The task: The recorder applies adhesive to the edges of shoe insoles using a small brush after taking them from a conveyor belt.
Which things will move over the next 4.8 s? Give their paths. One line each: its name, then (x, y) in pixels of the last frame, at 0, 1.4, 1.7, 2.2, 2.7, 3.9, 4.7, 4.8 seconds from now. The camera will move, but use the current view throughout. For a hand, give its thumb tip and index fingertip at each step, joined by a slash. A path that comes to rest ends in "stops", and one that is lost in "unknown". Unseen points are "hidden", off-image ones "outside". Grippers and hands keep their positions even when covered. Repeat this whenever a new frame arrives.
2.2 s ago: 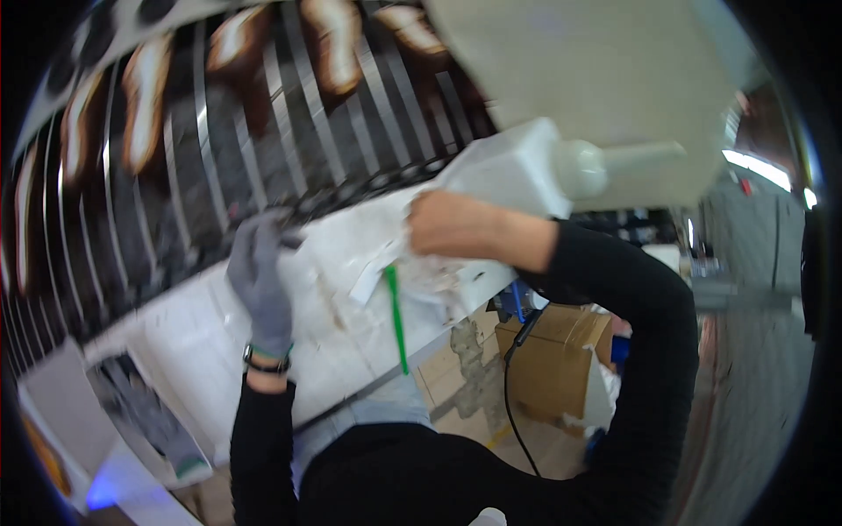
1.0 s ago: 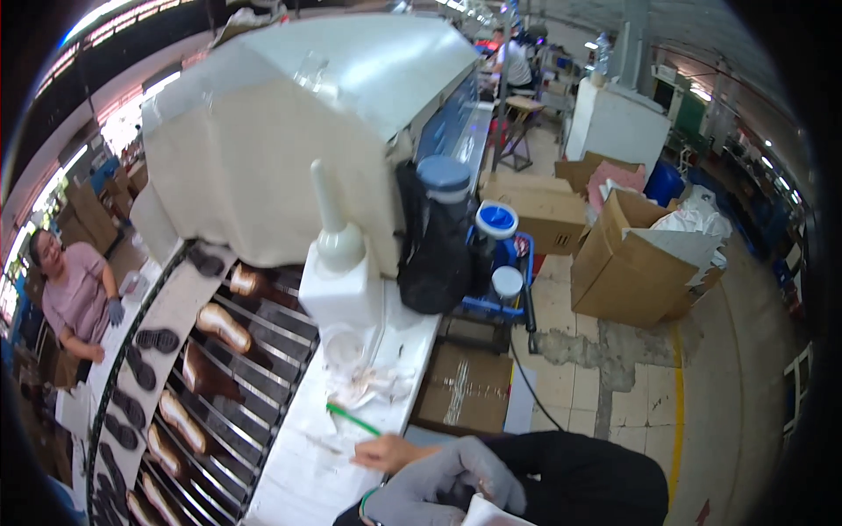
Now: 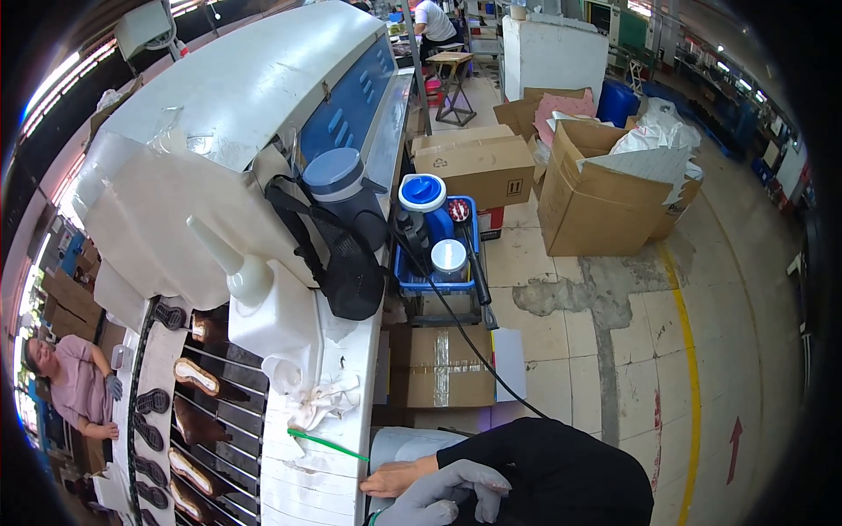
left hand: (445, 506)/(495, 479) (461, 437)/(506, 435) (433, 472)/(480, 451) outside outside (228, 478)/(233, 469) stops
right hand: (370, 499)/(373, 493) (387, 491)/(399, 482) (417, 518)/(429, 511) (377, 495)/(391, 488) (379, 488)/(394, 478) (283, 381)/(283, 380) (300, 387)/(298, 383) (296, 385)/(293, 382)

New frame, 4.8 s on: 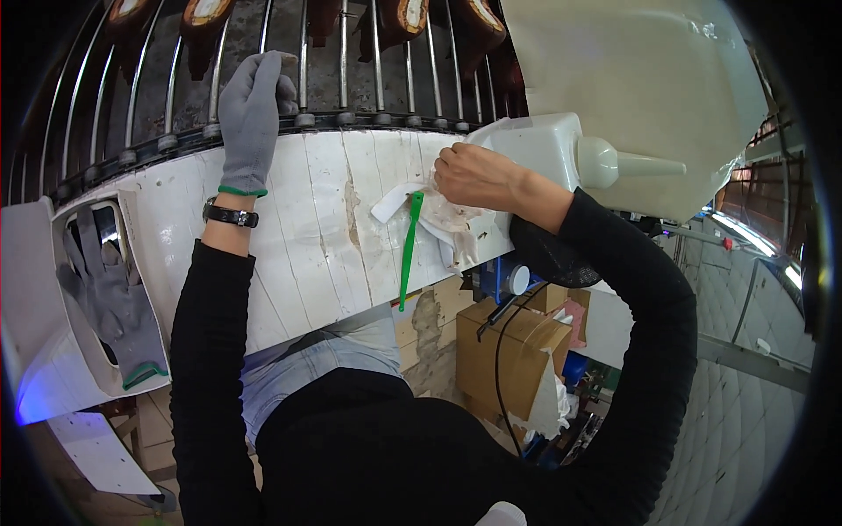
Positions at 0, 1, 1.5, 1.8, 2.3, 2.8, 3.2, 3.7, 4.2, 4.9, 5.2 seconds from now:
right hand: (459, 181)/(461, 176) (459, 163)/(452, 157) (462, 170)/(460, 162) (462, 154)/(458, 150) (465, 163)/(470, 160) (457, 159)/(456, 153) (468, 177)/(463, 166) (459, 169)/(459, 163) (448, 136)/(451, 135) (488, 162)/(480, 149) (483, 167)/(481, 156)

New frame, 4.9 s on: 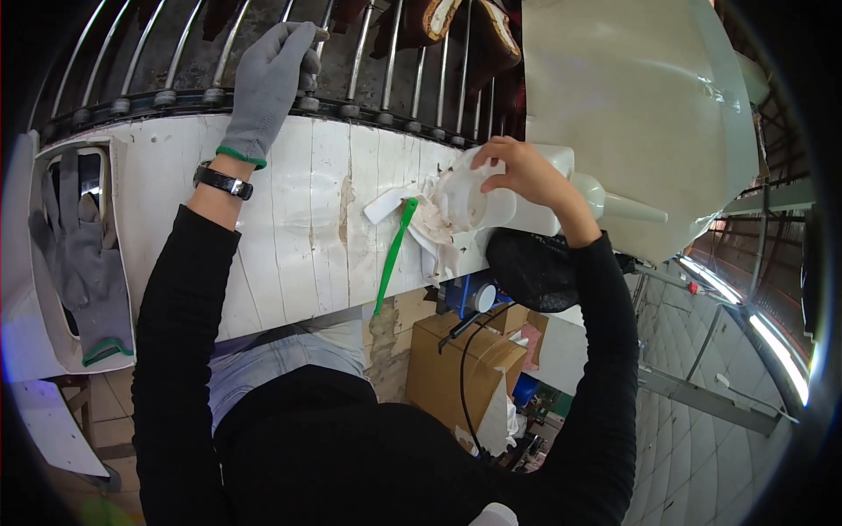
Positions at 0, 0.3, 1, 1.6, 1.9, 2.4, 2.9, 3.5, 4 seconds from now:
stained white rag: (432, 234) (432, 234) (432, 234) (432, 234) (432, 234) (432, 234) (432, 234) (419, 221) (420, 223)
right hand: (483, 181)/(479, 167) (476, 185)/(477, 174) (475, 177)/(479, 173) (491, 151)/(491, 143) (483, 166)/(488, 163) (454, 167)/(453, 164) (485, 240)/(487, 237) (418, 250)/(428, 246) (412, 260)/(419, 255)

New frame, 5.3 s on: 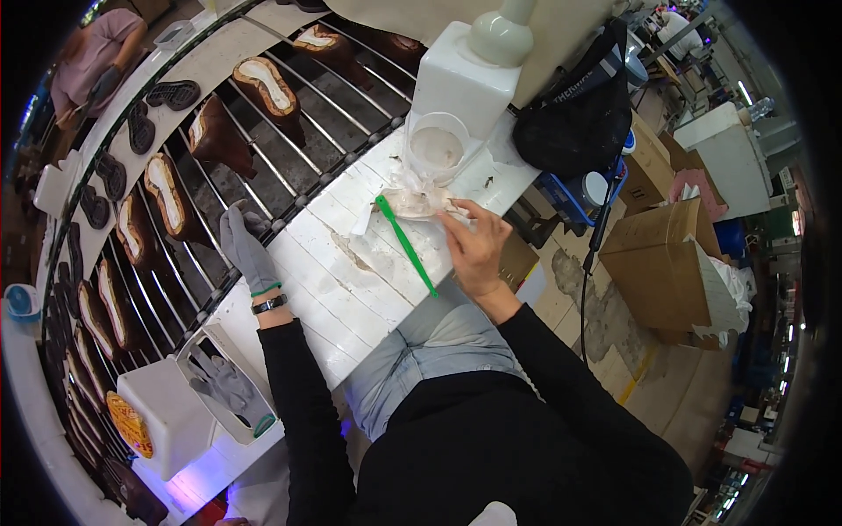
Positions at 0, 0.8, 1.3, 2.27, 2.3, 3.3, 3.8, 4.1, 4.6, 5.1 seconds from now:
green toothbrush: (405, 243) (405, 243) (405, 243) (405, 243) (405, 243) (407, 217) (465, 162) (476, 139) (474, 151) (472, 157)
left hand: (231, 209)/(244, 201) (234, 206)/(247, 199) (234, 207)/(247, 200) (244, 211)/(255, 206) (245, 210)/(257, 205) (363, 220)/(349, 217) (361, 218)/(350, 218) (323, 204)/(309, 191) (272, 209)/(272, 198) (268, 209)/(271, 198)
right hand: (453, 230)/(445, 213) (439, 226)/(439, 213) (472, 237)/(473, 200) (459, 211)/(465, 201) (458, 211)/(463, 201) (419, 236)/(430, 234) (481, 172)/(485, 171) (498, 143)/(496, 139) (493, 150)/(499, 149) (490, 160)/(498, 164)

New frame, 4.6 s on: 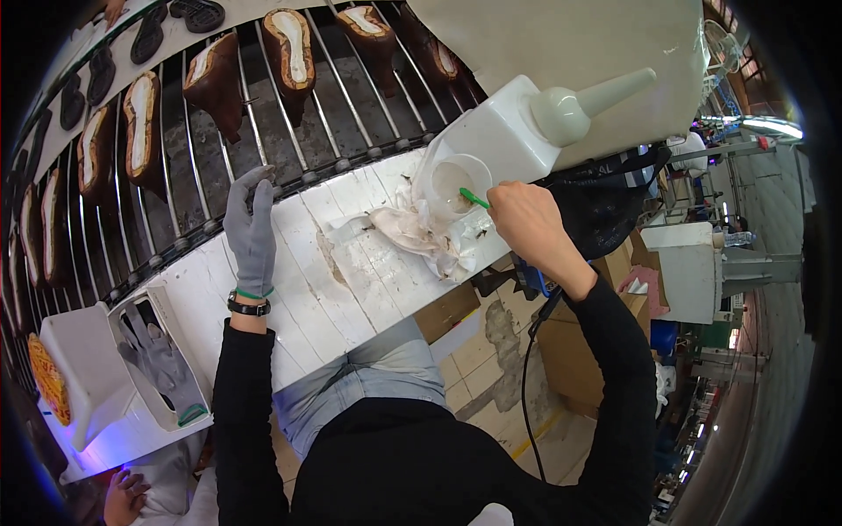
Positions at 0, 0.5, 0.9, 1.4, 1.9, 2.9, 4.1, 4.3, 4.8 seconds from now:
green toothbrush: (484, 204) (479, 208) (496, 191) (483, 192) (492, 191) (487, 195) (477, 197) (481, 196) (477, 206)
right hand: (500, 209)/(505, 210) (492, 216)/(497, 222) (510, 196)/(514, 192) (508, 189)/(503, 186) (508, 192)/(509, 186) (516, 207)/(519, 205) (500, 186)/(502, 184) (507, 188)/(507, 185) (495, 206)/(503, 206)

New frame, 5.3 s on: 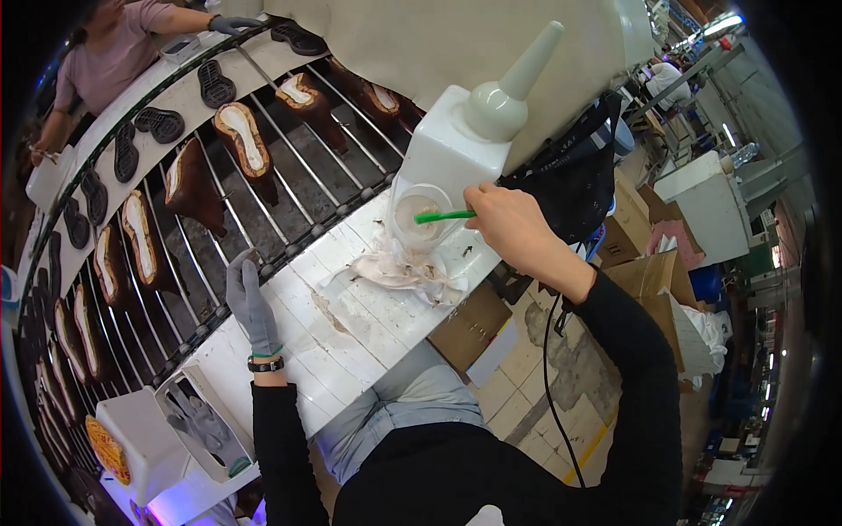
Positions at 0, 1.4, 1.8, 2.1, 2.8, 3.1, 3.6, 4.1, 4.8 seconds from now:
green toothbrush: (455, 214) (457, 220) (466, 227) (448, 219) (449, 230) (449, 219) (444, 220) (451, 227) (439, 224)
right hand: (472, 213)/(480, 209) (475, 218)/(479, 220) (468, 221)/(479, 238) (469, 217)/(469, 209) (470, 220)/(468, 215) (481, 217)/(478, 215) (463, 213)/(461, 212) (468, 224)/(475, 225) (471, 221)/(468, 219)

